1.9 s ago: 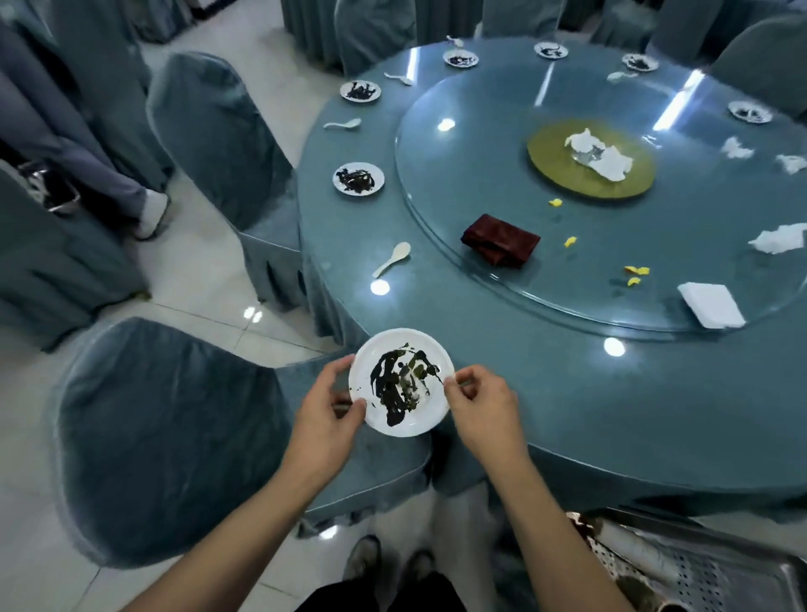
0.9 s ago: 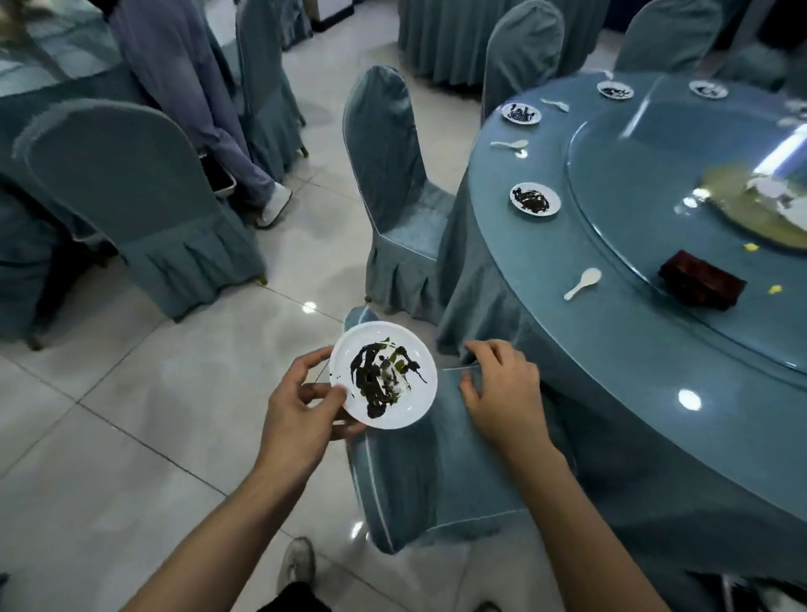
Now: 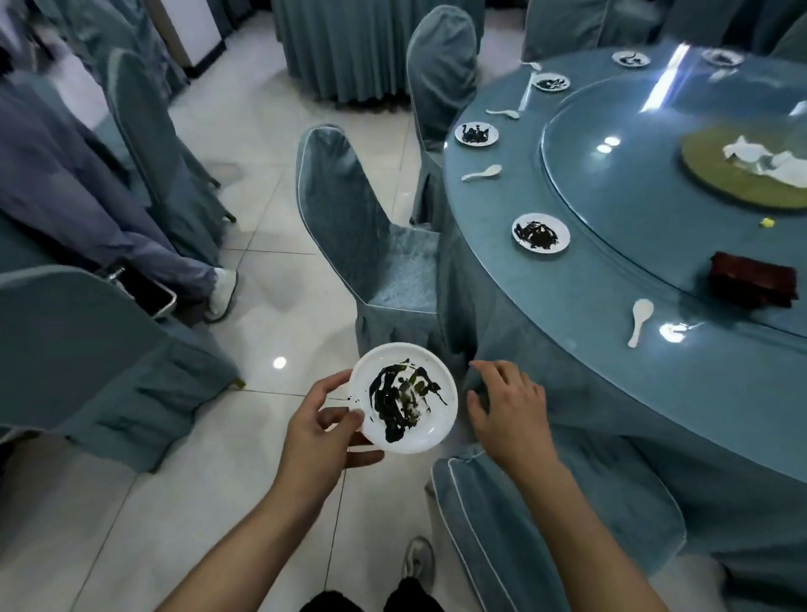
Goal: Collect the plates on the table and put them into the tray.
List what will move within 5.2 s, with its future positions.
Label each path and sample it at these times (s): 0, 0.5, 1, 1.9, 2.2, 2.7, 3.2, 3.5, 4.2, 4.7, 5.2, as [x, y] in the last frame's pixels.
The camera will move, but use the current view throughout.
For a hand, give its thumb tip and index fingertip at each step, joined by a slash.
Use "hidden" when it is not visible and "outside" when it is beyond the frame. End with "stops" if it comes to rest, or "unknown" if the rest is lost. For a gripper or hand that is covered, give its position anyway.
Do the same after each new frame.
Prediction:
small white sauce-stained plate: [403, 397] [388, 260] [410, 198] [417, 153] [402, 130] hidden hidden hidden hidden hidden hidden
small white sauce-stained plate: [541, 233] [541, 233] [541, 233] [517, 203] [441, 156] [386, 127] [367, 79] [362, 57] [422, 56] [445, 57] [453, 39]
small white sauce-stained plate: [477, 134] [477, 134] [477, 134] [477, 134] [477, 134] [477, 134] [477, 134] [477, 134] [477, 134] [476, 143] [484, 63]
left hand: [360, 415]/[361, 375] [352, 267]/[359, 239] [383, 198]/[393, 179] [396, 150]/[408, 137] [386, 128]/[399, 115] [361, 111]/[373, 97] [347, 73]/[358, 56] [345, 51]/[356, 35] [407, 45]/[420, 35] [433, 46]/[447, 38] [442, 32]/[454, 23]
right hand: [473, 396]/[476, 368] [465, 282]/[471, 266] [507, 253]/[520, 247] [523, 217]/[524, 215] [455, 166]/[453, 157] [406, 137]/[410, 130] [394, 107]/[407, 97] [389, 91]/[403, 83] [450, 121]/[465, 123] [467, 142]/[476, 149] [481, 62]/[488, 55]

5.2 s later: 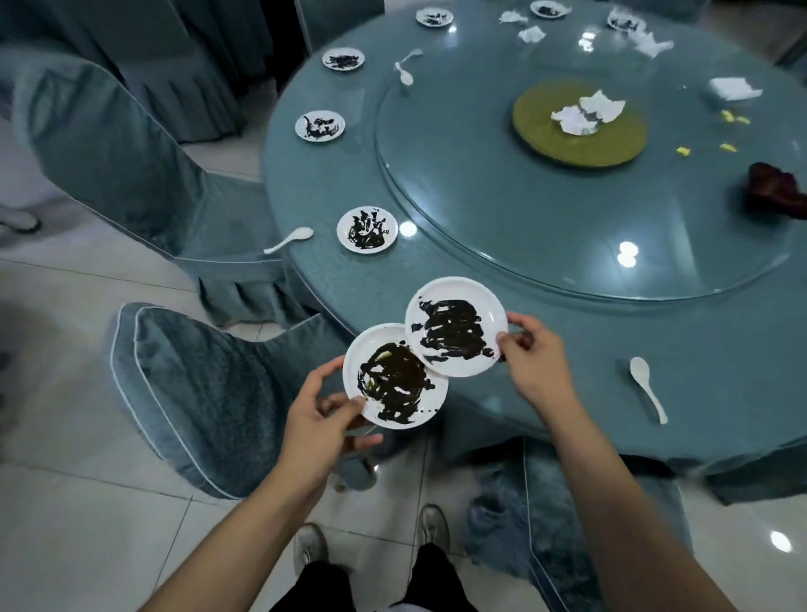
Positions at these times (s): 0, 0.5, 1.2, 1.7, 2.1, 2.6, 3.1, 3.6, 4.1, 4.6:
small white sauce-stained plate: [455, 327] [310, 349] [277, 293] [267, 286] [243, 276] [121, 285] hidden hidden hidden hidden
small white sauce-stained plate: [367, 230] [367, 230] [367, 230] [367, 231] [337, 222] [148, 274] [43, 262] [99, 196] [150, 146] [179, 100]
left hand: [364, 400]/[353, 364] [261, 379]/[253, 338] [243, 306]/[237, 275] [236, 296]/[228, 263] [205, 288]/[199, 258] [72, 296]/[75, 263] outside [45, 199]/[49, 172] [108, 143]/[113, 120] [145, 93]/[152, 74]
right hand: [501, 336]/[499, 318] [361, 334]/[350, 320] [372, 256]/[379, 245] [380, 245]/[395, 231] [361, 239]/[362, 231] [172, 258]/[166, 252] [80, 241]/[93, 229] [164, 206]/[172, 191] [214, 161]/[226, 147] [248, 131]/[265, 122]

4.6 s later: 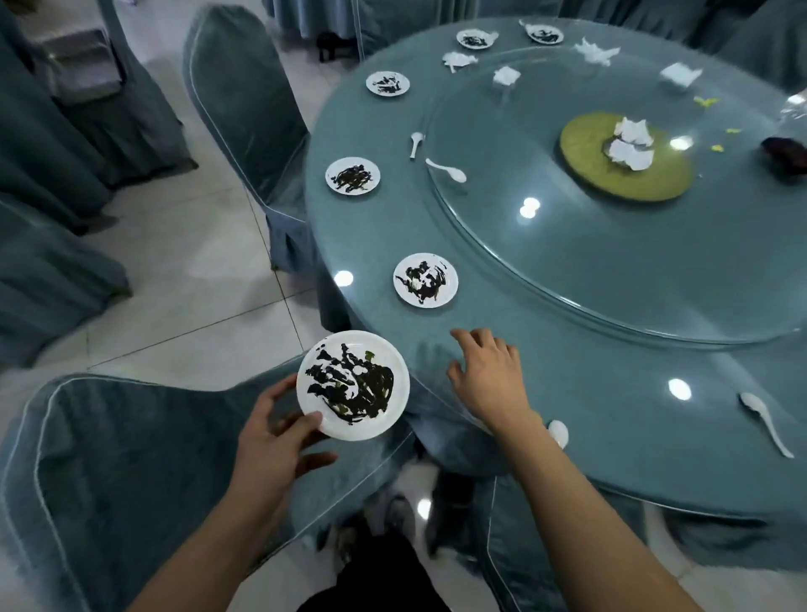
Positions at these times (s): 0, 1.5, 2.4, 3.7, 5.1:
small white sauce-stained plate: [353, 385] [219, 332] hidden hidden hidden
small white sauce-stained plate: [425, 280] [251, 316] outside [32, 113] [252, 84]
small white sauce-stained plate: [353, 175] [353, 175] [353, 175] [353, 175] [348, 141]
left hand: [324, 417]/[307, 378] [206, 366]/[184, 332] outside outside/[2, 92] [226, 82]/[234, 65]
right hand: [456, 363]/[456, 336] [295, 297]/[279, 284] outside [115, 159]/[142, 138] [348, 160]/[355, 162]

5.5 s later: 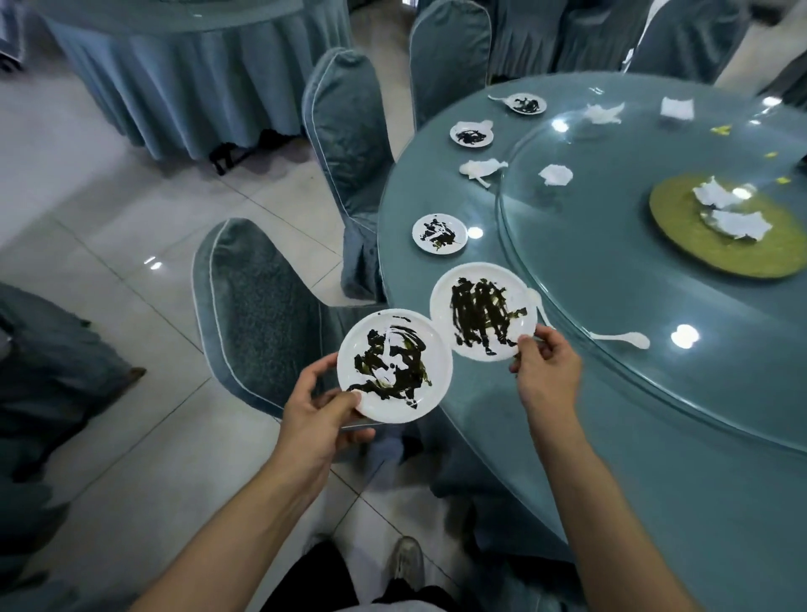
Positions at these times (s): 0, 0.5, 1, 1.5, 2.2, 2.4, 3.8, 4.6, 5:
small white sauce-stained plate: [395, 366] [278, 342] hidden hidden hidden hidden hidden hidden hidden
small white sauce-stained plate: [483, 312] [315, 321] [137, 295] [148, 221] [217, 126] [233, 117] [358, 123] hidden hidden
small white sauce-stained plate: [439, 233] [439, 233] [439, 233] [439, 233] [439, 233] [439, 233] [433, 213] [359, 67] [376, 67]
left hand: [362, 398]/[348, 358] [256, 367]/[239, 328] [98, 318]/[88, 284] [113, 234]/[109, 208] [190, 129]/[198, 110] [209, 119]/[220, 100] [341, 117]/[357, 109] [334, 52]/[345, 44] [357, 56]/[368, 49]
right hand: [524, 335]/[522, 328] [359, 314]/[355, 309] [193, 286]/[180, 270] [220, 238]/[229, 213] [273, 167]/[293, 153] [285, 169]/[306, 158] [415, 217]/[427, 229] [370, 78]/[374, 62] [397, 72]/[402, 71]

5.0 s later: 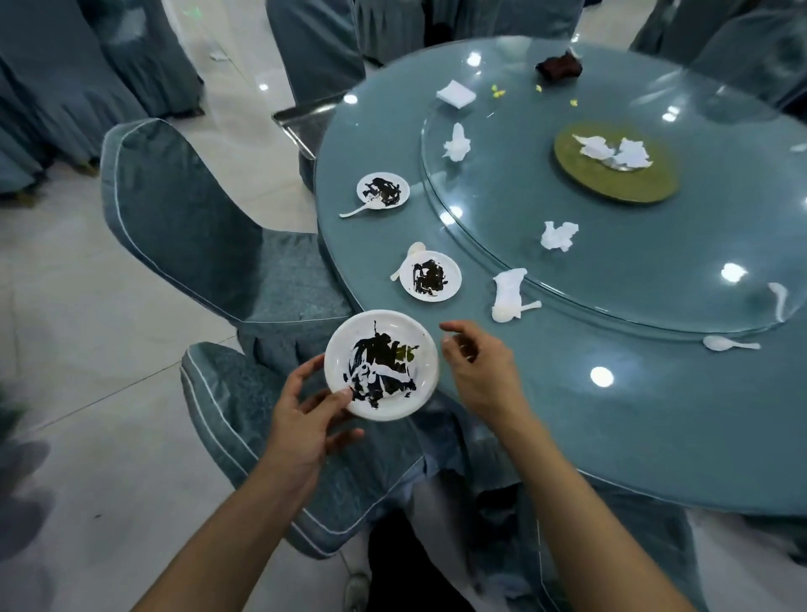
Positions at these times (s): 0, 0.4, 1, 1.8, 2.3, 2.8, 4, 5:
small white sauce-stained plate: [382, 365] [367, 320] [354, 316] [235, 315] hidden hidden hidden hidden
small white sauce-stained plate: [430, 276] [430, 276] [431, 284] [260, 311] [142, 278] [160, 195] [291, 144] [254, 117]
small white sauce-stained plate: [382, 191] [382, 191] [382, 191] [382, 191] [382, 191] [382, 191] [383, 190] [297, 104]
left hand: [353, 393]/[335, 359] [344, 340]/[329, 313] [333, 332]/[320, 306] [197, 330]/[188, 302] [90, 297]/[83, 264] [117, 199]/[114, 174] [264, 134]/[271, 117] [226, 110]/[229, 96]
right hand: [445, 339]/[440, 328] [454, 309]/[452, 291] [459, 292]/[463, 277] [283, 299]/[288, 279] [191, 250]/[210, 230] [243, 215]/[261, 202] [401, 196]/[413, 198] [319, 107]/[321, 96]

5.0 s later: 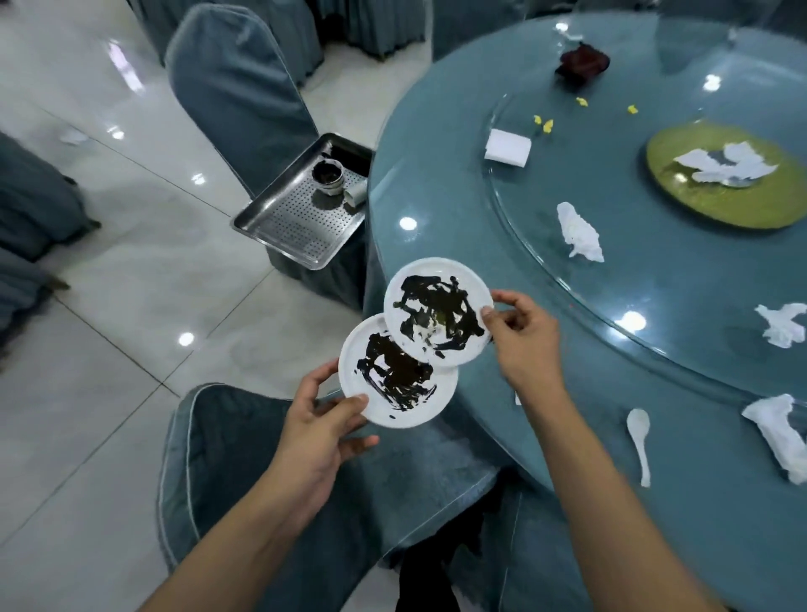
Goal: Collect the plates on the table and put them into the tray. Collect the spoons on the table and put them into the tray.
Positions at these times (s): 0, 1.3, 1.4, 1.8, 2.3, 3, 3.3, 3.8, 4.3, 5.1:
small white sauce-stained plate: [439, 312] [81, 281] [86, 254] [133, 194] [223, 168] [302, 198] stops
left hand: [369, 398]/[351, 362] [35, 300]/[31, 271] [41, 275]/[37, 247] [96, 206]/[98, 186] [196, 176]/[200, 166] [288, 205]/[288, 197] [290, 202]/[289, 197] [283, 154]/[294, 150] [296, 96]/[310, 95] [401, 143]/[414, 153]
right hand: [485, 310]/[487, 295] [127, 242]/[129, 240] [142, 225]/[150, 215] [198, 189]/[204, 176] [260, 159]/[267, 151] [316, 195]/[324, 188] [316, 192]/[324, 186] [306, 154]/[317, 147] [319, 117]/[334, 111] [433, 181]/[452, 176]

